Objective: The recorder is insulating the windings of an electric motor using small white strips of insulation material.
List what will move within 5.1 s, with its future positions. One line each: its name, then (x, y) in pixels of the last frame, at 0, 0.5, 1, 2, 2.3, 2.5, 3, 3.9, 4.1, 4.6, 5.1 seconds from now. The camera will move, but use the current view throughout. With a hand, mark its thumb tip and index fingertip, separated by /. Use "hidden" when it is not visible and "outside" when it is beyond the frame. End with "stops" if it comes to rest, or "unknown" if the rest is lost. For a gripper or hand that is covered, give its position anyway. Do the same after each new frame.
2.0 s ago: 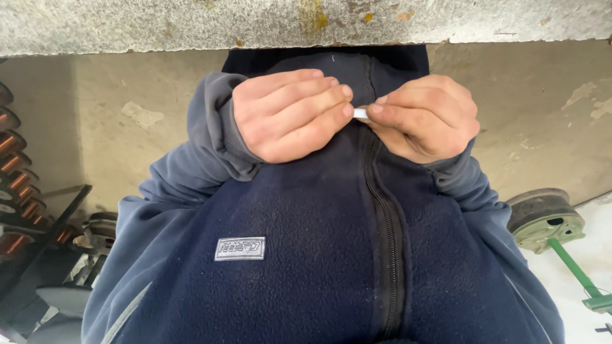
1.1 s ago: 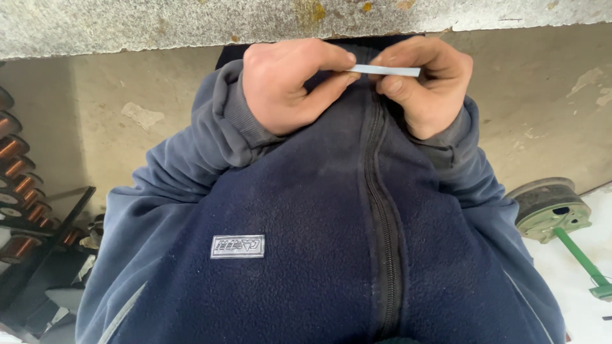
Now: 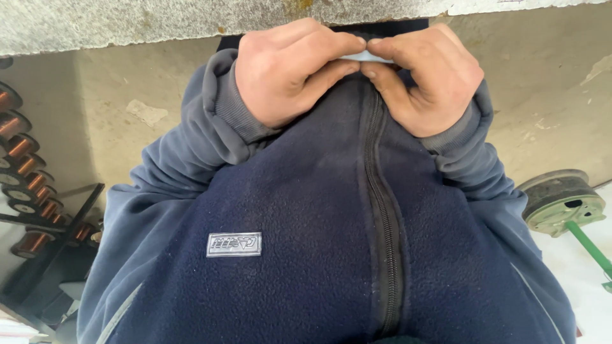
white insulation strip: (365, 57) (357, 49) (352, 51) (354, 65) (339, 68) (338, 75) outside hidden hidden hidden hidden
white insulation strip: hidden hidden hidden hidden hidden hidden hidden hidden (352, 29) (356, 55) (339, 77)
left hand: (347, 66)/(352, 45) (337, 56)/(339, 44) (335, 55)/(333, 50) (332, 71)/(321, 60) (327, 82)/(330, 63) (319, 91)/(326, 72) outside (358, 25)/outside (360, 38)/outside (335, 48)/(349, 19) (307, 86)/(310, 67)
right hand: (372, 61)/(383, 48) (376, 55)/(374, 43) (368, 52)/(368, 47) (365, 74)/(386, 59) (350, 79)/(352, 62) (347, 82)/(351, 68) outside (355, 23)/outside (382, 30)/(366, 21) (342, 53)/(344, 45) (323, 70)/(326, 55)

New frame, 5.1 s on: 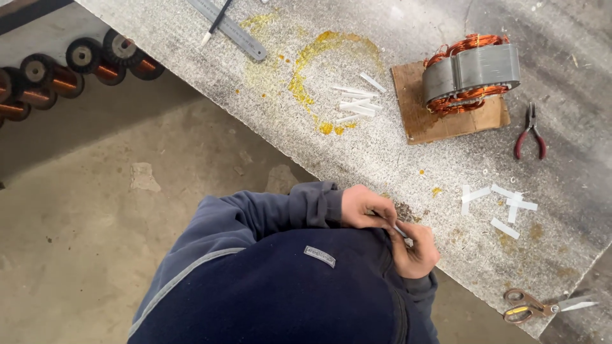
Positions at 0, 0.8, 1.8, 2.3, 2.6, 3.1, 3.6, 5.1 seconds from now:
white insulation strip: (402, 232) (408, 208) (412, 216) (401, 213) (403, 215) (403, 217) (401, 211) (406, 216)
left hand: (386, 226)/(393, 220) (402, 203)/(410, 198) (403, 212)/(413, 203) (396, 209)/(401, 205) (394, 206)/(404, 202) (393, 210)/(401, 206) (390, 200)/(397, 198) (397, 208)/(400, 205)
right hand: (393, 226)/(403, 221) (404, 213)/(413, 209) (405, 217)/(416, 215) (400, 220)/(408, 214) (401, 221)/(412, 219) (401, 225)/(414, 222) (402, 223)/(413, 215) (400, 218)/(411, 214)

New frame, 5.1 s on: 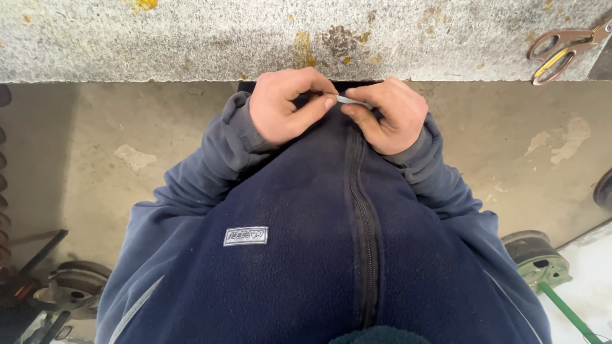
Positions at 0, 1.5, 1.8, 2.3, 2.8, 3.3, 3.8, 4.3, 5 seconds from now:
white insulation strip: (349, 101) (352, 96) (353, 102) (338, 113) (342, 105) (343, 109) hidden hidden hidden
left hand: (329, 100)/(331, 92) (345, 97)/(344, 87) (343, 101)/(345, 95) (319, 110)/(323, 105) (331, 114)/(334, 100) (322, 112)/(335, 98) unknown
right hand: (344, 106)/(355, 92) (353, 93)/(361, 91) (356, 101)/(364, 99) (348, 118)/(356, 111) (348, 107)/(353, 99) (348, 109)/(351, 101) unknown

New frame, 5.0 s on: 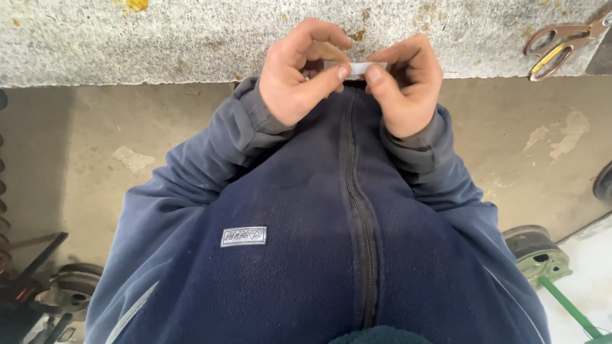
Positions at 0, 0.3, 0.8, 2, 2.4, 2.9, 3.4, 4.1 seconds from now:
white insulation strip: (356, 68) (361, 77) (358, 71) (361, 113) (358, 111) (357, 79) (359, 93) (364, 75)
left hand: (344, 72)/(343, 49) (343, 70)/(344, 53) (344, 80)/(346, 51) (333, 105)/(344, 98) (326, 104)/(333, 99) (332, 84)/(327, 71) (331, 90)/(333, 83) (355, 92)/(353, 62)
right hand: (372, 71)/(386, 60) (353, 80)/(365, 65) (357, 75)/(366, 63) (359, 106)/(377, 108) (364, 110)/(389, 109) (360, 98)/(388, 76) (362, 101)/(394, 96) (375, 85)/(375, 74)

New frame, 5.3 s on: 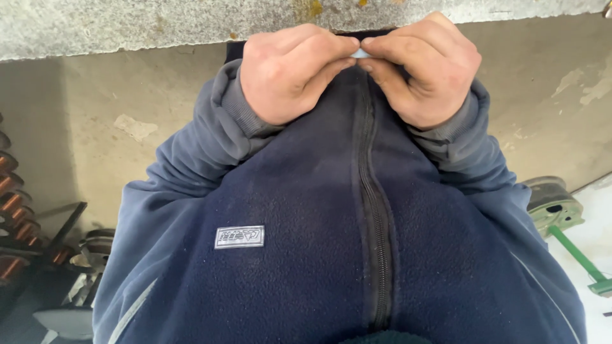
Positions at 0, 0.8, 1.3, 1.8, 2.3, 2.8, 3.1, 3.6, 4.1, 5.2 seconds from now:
white insulation strip: (361, 54) (357, 71) (363, 56) (358, 65) hidden hidden hidden hidden hidden hidden
white insulation strip: hidden hidden hidden hidden hidden (369, 41) (343, 63) (345, 57) (347, 62) (355, 86)
left hand: (348, 63)/(353, 46) (325, 72)/(340, 64) (331, 66)/(329, 57) (335, 71)/(346, 57) outside unknown
right hand: (368, 59)/(373, 46) (359, 71)/(379, 67) (363, 81)/(396, 51) (361, 68)/(369, 58) outside (385, 59)/(375, 47) (363, 68)/(360, 69) (347, 60)/(364, 47) (346, 65)/(363, 49) (354, 83)/(390, 94)

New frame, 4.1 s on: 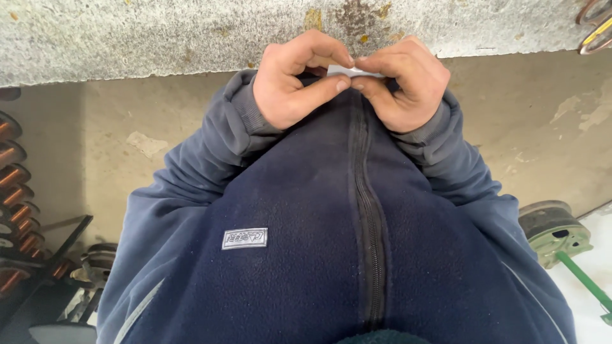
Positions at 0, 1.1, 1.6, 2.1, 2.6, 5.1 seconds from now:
white insulation strip: (354, 73) (362, 93) (370, 64) (368, 77) (363, 66) outside
left hand: (344, 79)/(346, 57) (324, 92)/(339, 77) (350, 70)/(340, 58) (361, 80)/(358, 56) (352, 72)/(354, 55) (257, 1)/outside
right hand: (353, 75)/(368, 61) (361, 91)/(393, 99) (378, 65)/(391, 54) (375, 80)/(377, 76) (367, 71)/(377, 60) unknown

